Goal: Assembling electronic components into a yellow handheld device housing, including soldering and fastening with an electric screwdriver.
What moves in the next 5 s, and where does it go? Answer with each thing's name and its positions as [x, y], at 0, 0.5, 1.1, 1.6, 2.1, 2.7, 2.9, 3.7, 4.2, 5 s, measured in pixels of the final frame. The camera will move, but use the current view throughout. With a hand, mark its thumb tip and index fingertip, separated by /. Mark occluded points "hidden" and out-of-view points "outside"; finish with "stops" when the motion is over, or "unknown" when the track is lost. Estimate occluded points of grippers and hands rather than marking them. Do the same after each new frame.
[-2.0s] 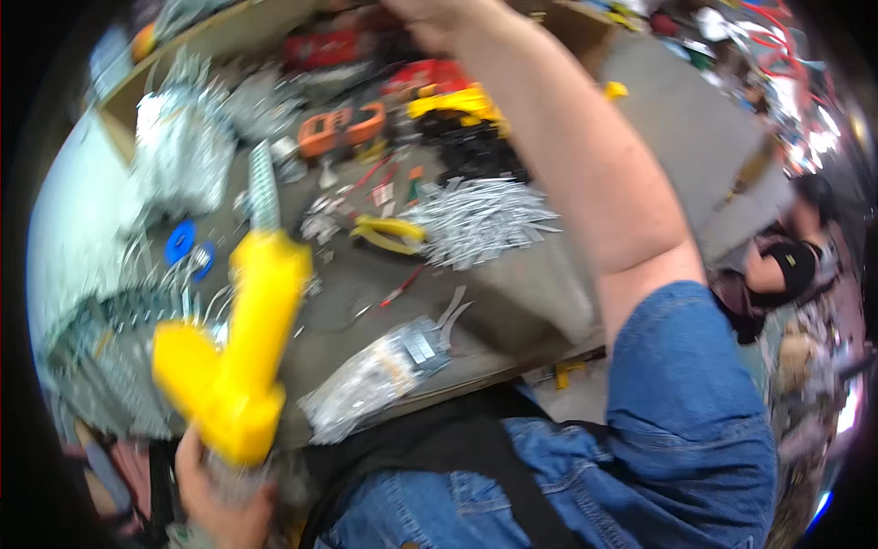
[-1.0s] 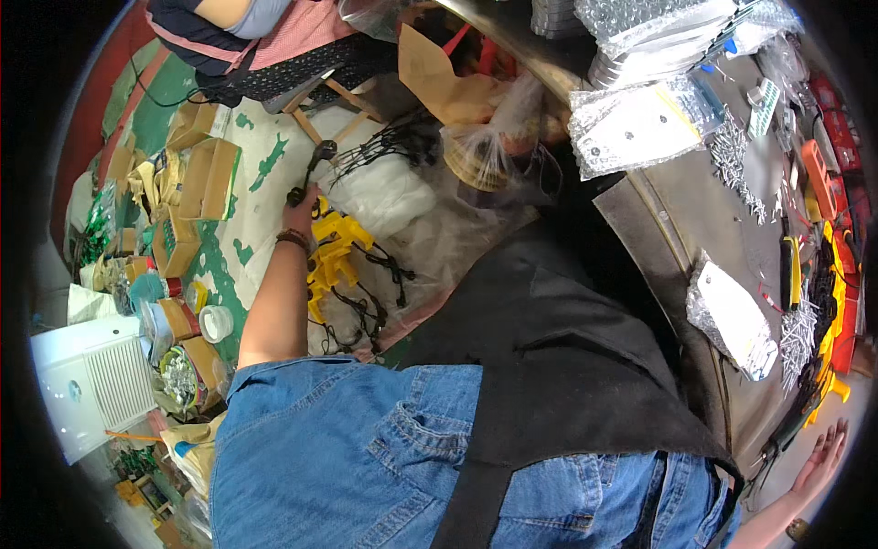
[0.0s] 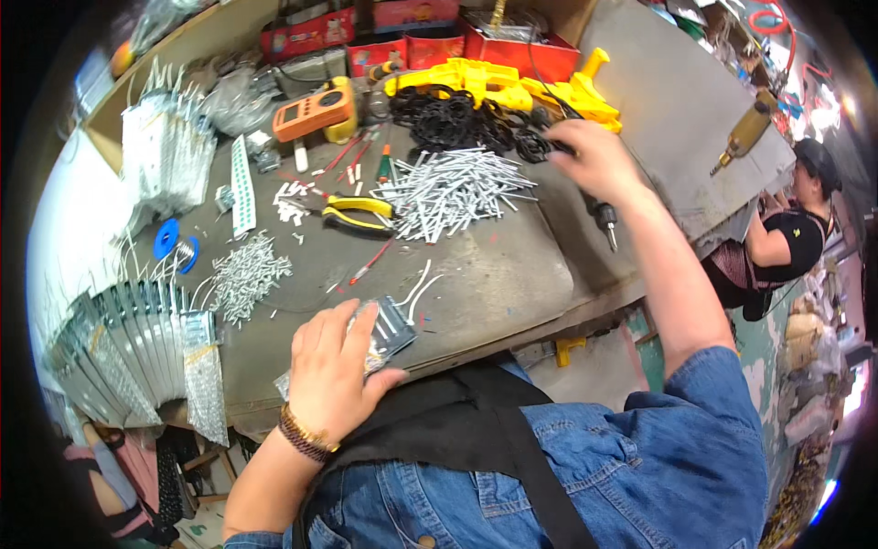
bubble-wrapped metal heating blade: [370, 343] [285, 371] [290, 371] [290, 367] [289, 359] [298, 363] [298, 366] [296, 365] [292, 363] [293, 357]
black plastic spacer ring: [535, 144] [538, 149] [427, 295] [405, 315] [386, 321] hidden hidden hidden hidden [390, 335]
yellow and black pliers: [350, 213] [350, 213] [350, 213] [350, 213] [350, 213] [335, 214] [334, 201] [487, 293] [487, 310] [578, 226]
left hand: [376, 376]/[366, 323] [382, 337]/[373, 315] [395, 307]/[393, 301] [407, 343]/[396, 294] [401, 324]/[393, 309] [415, 318]/[409, 312] [419, 314]/[415, 311] [408, 296]/[406, 292] [407, 305]/[404, 304] [413, 327]/[402, 296]
right hand: [560, 154]/[557, 131] [533, 167]/[536, 160] [452, 310]/[442, 294] [439, 317]/[413, 316] [512, 261]/[507, 247] [355, 237]/[361, 210] [347, 220]/[358, 195] [505, 357]/[473, 319] [505, 343]/[478, 326] [546, 266]/[548, 217]

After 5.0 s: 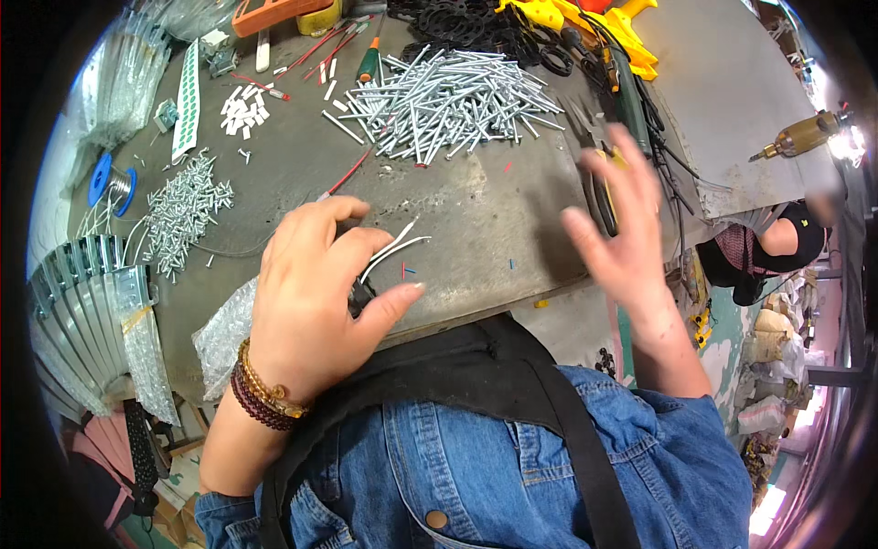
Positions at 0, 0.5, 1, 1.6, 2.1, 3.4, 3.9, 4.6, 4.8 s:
bubble-wrapped metal heating blade: [230, 329] [228, 346] [228, 345] [230, 344] [226, 343] hidden [200, 358] stops
black plastic spacer ring: [359, 295] [353, 304] [365, 317] [361, 322] [358, 319] [349, 324] hidden hidden hidden
yellow housing half: outside outside outside outside outside [296, 298] [334, 276] [292, 311] [272, 326]
long silver screw: hidden hidden hidden hidden hidden [535, 134] [397, 280] [316, 348] [343, 365]
long silver screw: hidden hidden hidden hidden hidden hidden [438, 261] [330, 319] [296, 338]
left hand: [391, 283]/[378, 241] [391, 328]/[352, 242] [404, 335]/[362, 250] [399, 329]/[357, 252] [388, 323]/[357, 250] [225, 380]/[197, 303] [230, 306]/[260, 245] [254, 362]/[243, 270] [260, 381]/[252, 300]
right hand: [569, 217]/[585, 158] [447, 195]/[445, 186] [536, 19]/[524, 9] outside outside [556, 148]/[561, 143] [488, 262]/[463, 239] [399, 344]/[311, 335] [383, 356]/[296, 339]

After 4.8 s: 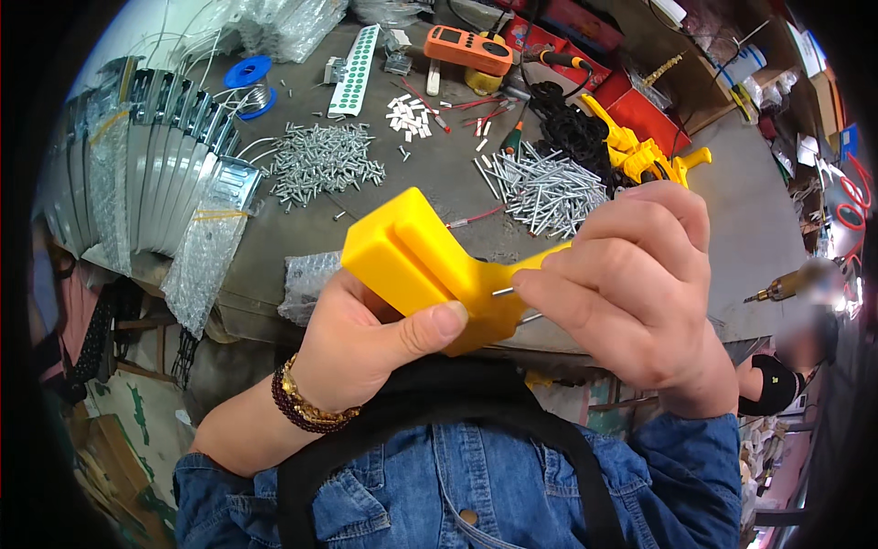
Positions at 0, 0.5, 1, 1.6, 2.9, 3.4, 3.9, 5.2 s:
bubble-wrapped metal heating blade: [313, 281] [313, 281] [325, 279] [318, 296] [349, 297] [349, 297] [362, 297] [384, 294]
black plastic spacer ring: hidden hidden [475, 291] [465, 311] hidden hidden hidden [450, 296]
yellow housing half: [460, 281] [465, 284] [547, 286] [510, 301] [507, 301] [514, 305] [517, 304] [496, 297]
long silver screw: [530, 318] [513, 316] [503, 315] [537, 327] hidden hidden hidden hidden
long silver screw: [505, 291] [512, 279] [506, 272] [473, 294] hidden hidden hidden hidden
dark green electric screwdriver: [668, 244] [668, 244] [668, 244] [668, 244] [741, 244] [720, 302] [646, 325] [632, 327]
left hand: [453, 311]/[450, 256] [445, 297]/[452, 240] [466, 324]/[479, 256] [453, 346]/[469, 276] [497, 333]/[513, 286] [500, 334]/[515, 285] [504, 328]/[523, 284] [409, 340]/[474, 301]
right hand: [554, 321]/[529, 287] [552, 292]/[525, 241] [581, 323]/[577, 272] [550, 335]/[547, 290] [725, 288]/[705, 238] [666, 313]/[689, 248] [691, 324]/[675, 293] [679, 347]/[668, 303]

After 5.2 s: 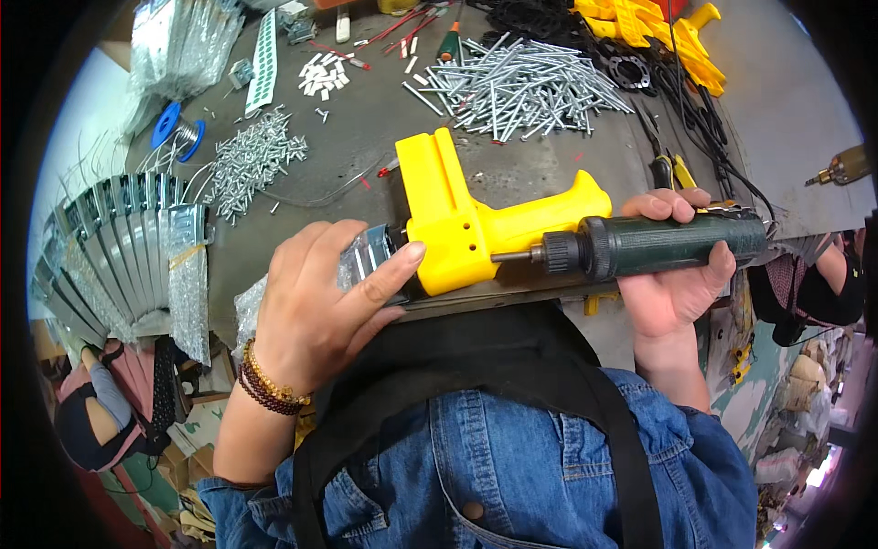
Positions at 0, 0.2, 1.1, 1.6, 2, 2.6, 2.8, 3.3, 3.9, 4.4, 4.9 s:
bubble-wrapped metal heating blade: [350, 268] [358, 270] [367, 266] [343, 307] [353, 303] [376, 264] [380, 263] [384, 269] [346, 311] [288, 329] [313, 289]
black plastic spacer ring: [401, 254] [408, 255] [415, 254] [416, 277] [419, 283] [422, 258] [424, 259] [427, 259] [432, 251] [426, 238] [419, 221]
yellow housing half: [464, 236] [468, 241] [473, 243] [472, 246] [472, 248] [479, 249] [482, 250] [486, 250] [487, 244] [524, 237] [516, 252]
dark green electric screwdriver: [652, 244] [657, 251] [653, 265] [669, 216] [659, 204] [645, 194] [644, 193] [645, 193] [644, 189] [791, 178] [690, 143]
left hand: [382, 312]/[423, 253] [382, 318]/[419, 256] [390, 318]/[426, 257] [407, 232]/[393, 143] [414, 233]/[402, 135] [428, 311]/[414, 132] [431, 314]/[416, 133] [434, 314]/[423, 134] [436, 310]/[431, 130] [450, 298]/[532, 271] [472, 320]/[582, 393]
right hand: [734, 261]/[708, 195] [736, 269]/[711, 205] [713, 309]/[713, 236] [745, 212]/[720, 166] [738, 200]/[710, 146] [725, 200]/[703, 153] [722, 198]/[701, 151] [721, 197]/[701, 149] [711, 195]/[692, 151] [789, 163]/[772, 131] [712, 159]/[661, 109]

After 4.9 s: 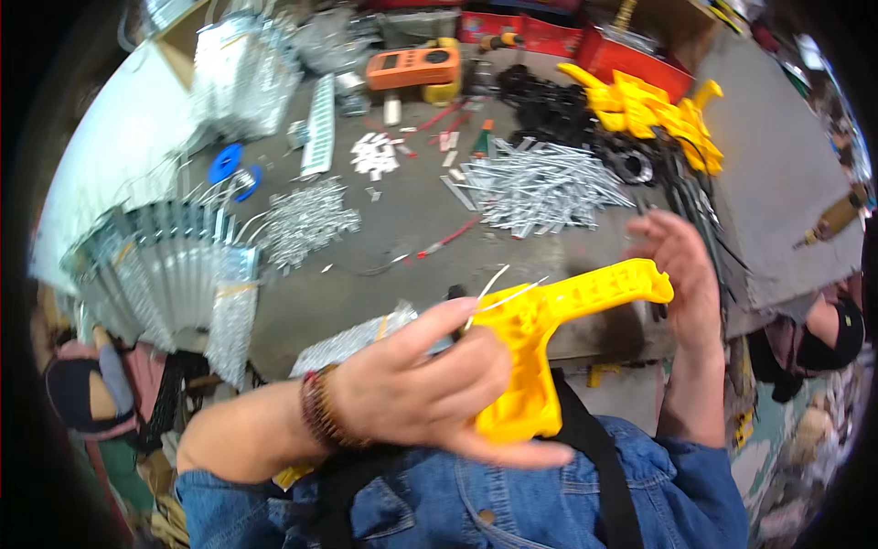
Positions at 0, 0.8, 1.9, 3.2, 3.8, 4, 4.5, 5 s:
bubble-wrapped metal heating blade: [364, 340] [374, 331] [374, 331] [301, 318] [311, 325] [303, 326] stops
black plastic spacer ring: [456, 299] [451, 304] hidden [417, 330] hidden hidden hidden hidden
yellow housing half: [528, 329] [499, 294] [499, 294] [462, 329] stops
strip of green dot stickers: [318, 124] [323, 116] [461, 302] [390, 209] [368, 193] [350, 179] stops
indicator lamp with red and black wires: [442, 242] [442, 242] [442, 242] [442, 242] [447, 249] [449, 252] [458, 288] [463, 299]
left hand: [492, 378]/[569, 432] [324, 159]/[302, 145] [419, 275]/[392, 221] [381, 359]/[403, 299] [433, 352]/[427, 328] [422, 320]/[419, 310] [428, 303]/[419, 291] [438, 331]/[428, 323]
right hand: [691, 253]/[656, 210] [566, 303]/[563, 275] [494, 324]/[489, 319] [549, 319]/[535, 297] [454, 203]/[452, 195] [478, 249]/[473, 238] [488, 333]/[482, 323] [468, 333]/[488, 295]

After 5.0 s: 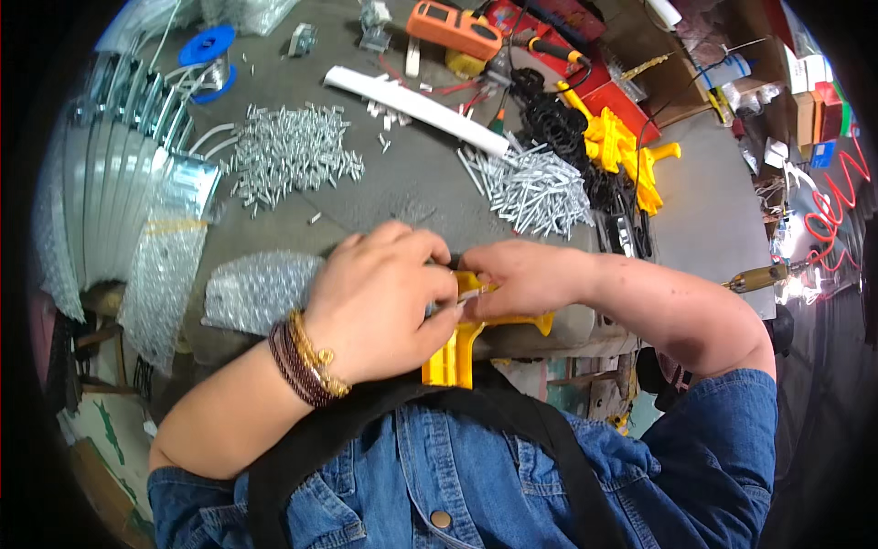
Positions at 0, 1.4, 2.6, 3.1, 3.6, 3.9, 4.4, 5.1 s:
indicator lamp with red and black wires: [460, 281] [498, 264] [481, 289] [486, 296] [482, 294] [483, 296] hidden hidden
small component with red wire leads: hidden [510, 122] [486, 230] [472, 228] [493, 245] [482, 248] [477, 248] [447, 254]
left hand: [445, 313]/[432, 303] [447, 281]/[427, 282] [450, 260]/[424, 267] [455, 266]/[429, 269] [453, 277]/[443, 268] [455, 285]/[451, 278] [459, 298]/[456, 288] [160, 499]/outside
right hand: [462, 317]/[469, 279] [516, 119]/[509, 109] [463, 287]/[464, 273] [456, 289]/[457, 276] [480, 269]/[480, 264] [495, 275]/[495, 268] [549, 268]/[549, 256] [461, 276]/[456, 267]

